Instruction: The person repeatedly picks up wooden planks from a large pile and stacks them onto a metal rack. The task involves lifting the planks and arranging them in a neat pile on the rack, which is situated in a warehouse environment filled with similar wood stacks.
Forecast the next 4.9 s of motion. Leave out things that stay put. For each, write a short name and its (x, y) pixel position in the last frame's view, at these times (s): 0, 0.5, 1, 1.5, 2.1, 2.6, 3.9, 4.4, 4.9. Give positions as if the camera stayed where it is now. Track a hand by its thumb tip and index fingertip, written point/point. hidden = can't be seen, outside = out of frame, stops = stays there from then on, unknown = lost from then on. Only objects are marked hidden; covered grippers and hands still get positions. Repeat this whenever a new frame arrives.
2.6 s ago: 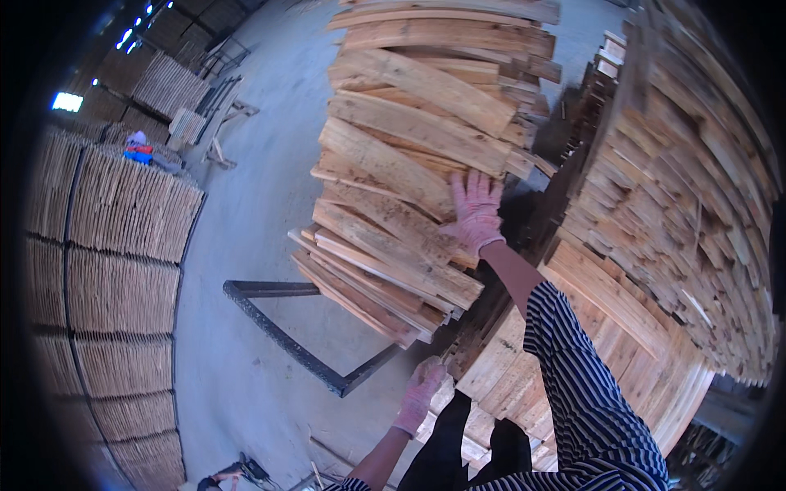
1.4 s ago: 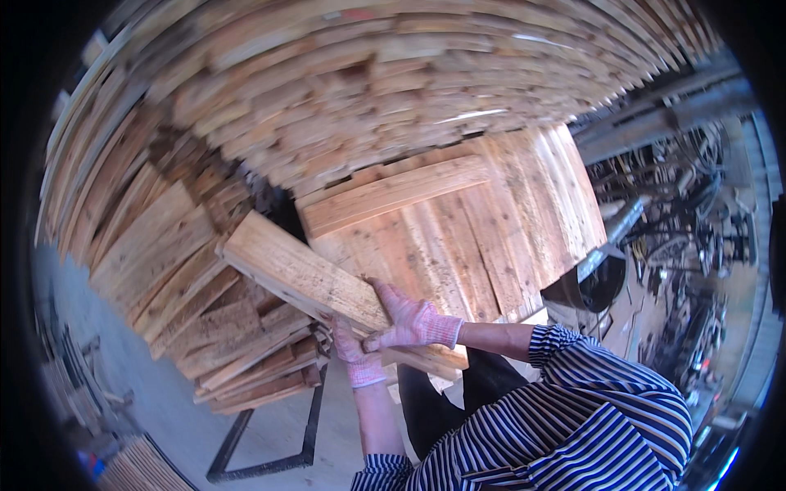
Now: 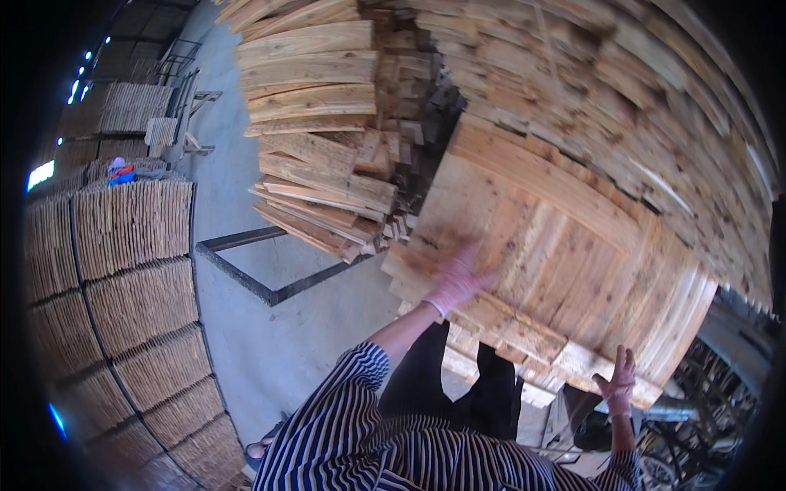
pale speckled wooden plank: (592, 371) (613, 379) stops
light knotty wooden plank: (327, 182) (331, 164) (466, 298) (547, 410) (484, 368) (519, 381) (658, 265) (667, 276) (673, 275)
long reddish wooden plank: (550, 187) (550, 187) (550, 187) (550, 187) (550, 187) (556, 184) (534, 173) (553, 174) (553, 174)
left hand: (490, 273)/(472, 233) (350, 190)/(361, 185) (482, 374)/(479, 363) (450, 188)/(431, 184) (442, 189)/(433, 189) (504, 200)/(512, 146) (519, 194)/(534, 145) (433, 144)/(385, 128) (336, 117)/(332, 138)
right hand: (597, 380)/(624, 346) (468, 269)/(486, 230) (462, 260)/(442, 262) (535, 421)/(543, 409) (479, 363)/(477, 356) (494, 367)/(516, 368) (662, 293)/(674, 249) (644, 285)/(665, 252) (401, 102)/(425, 67)

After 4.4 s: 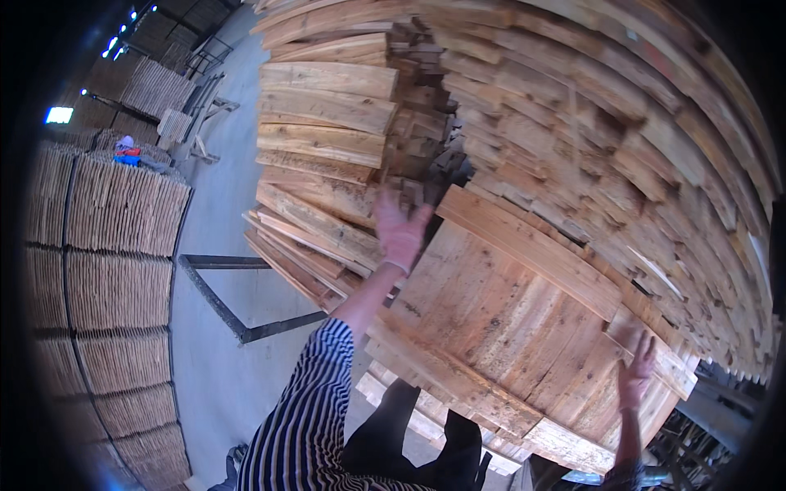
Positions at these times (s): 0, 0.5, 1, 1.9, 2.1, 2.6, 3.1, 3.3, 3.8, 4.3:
bunch of yellowish wooden planks: (319, 147) (313, 145) (276, 183) (308, 281) (295, 293) (411, 225) (488, 275) (464, 345) (477, 313) (471, 301)
bunch of tan wooden planks: (325, 98) (325, 98) (290, 148) (346, 256) (338, 265) (505, 264) (583, 335) (560, 389) (595, 374) (599, 392)
left hand: (430, 207)/(384, 184) (336, 160)/(329, 181) (293, 196)/(317, 195) (334, 298)/(344, 294) (336, 328)/(352, 313) (441, 297)/(448, 272) (453, 316)/(468, 293) (456, 324)/(461, 311) (489, 323)/(456, 277) (438, 269)/(424, 236)
right hand: (624, 363)/(649, 331) (404, 159)/(436, 125) (341, 180)/(389, 177) (353, 293)/(367, 271) (353, 325)/(376, 273) (492, 321)/(524, 253) (539, 397)/(559, 344) (560, 401)/(560, 371) (576, 380)/(623, 380) (479, 315)/(525, 309)

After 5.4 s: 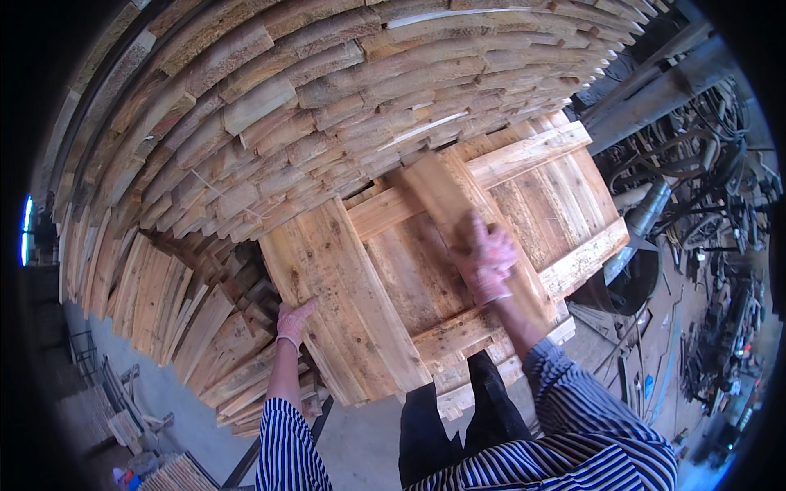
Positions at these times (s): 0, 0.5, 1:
bunch of tan wooden planks: (476, 239) (480, 218) (402, 279)
right hand: (454, 250)/(482, 209) (474, 249)/(490, 212) (381, 286)/(388, 243)

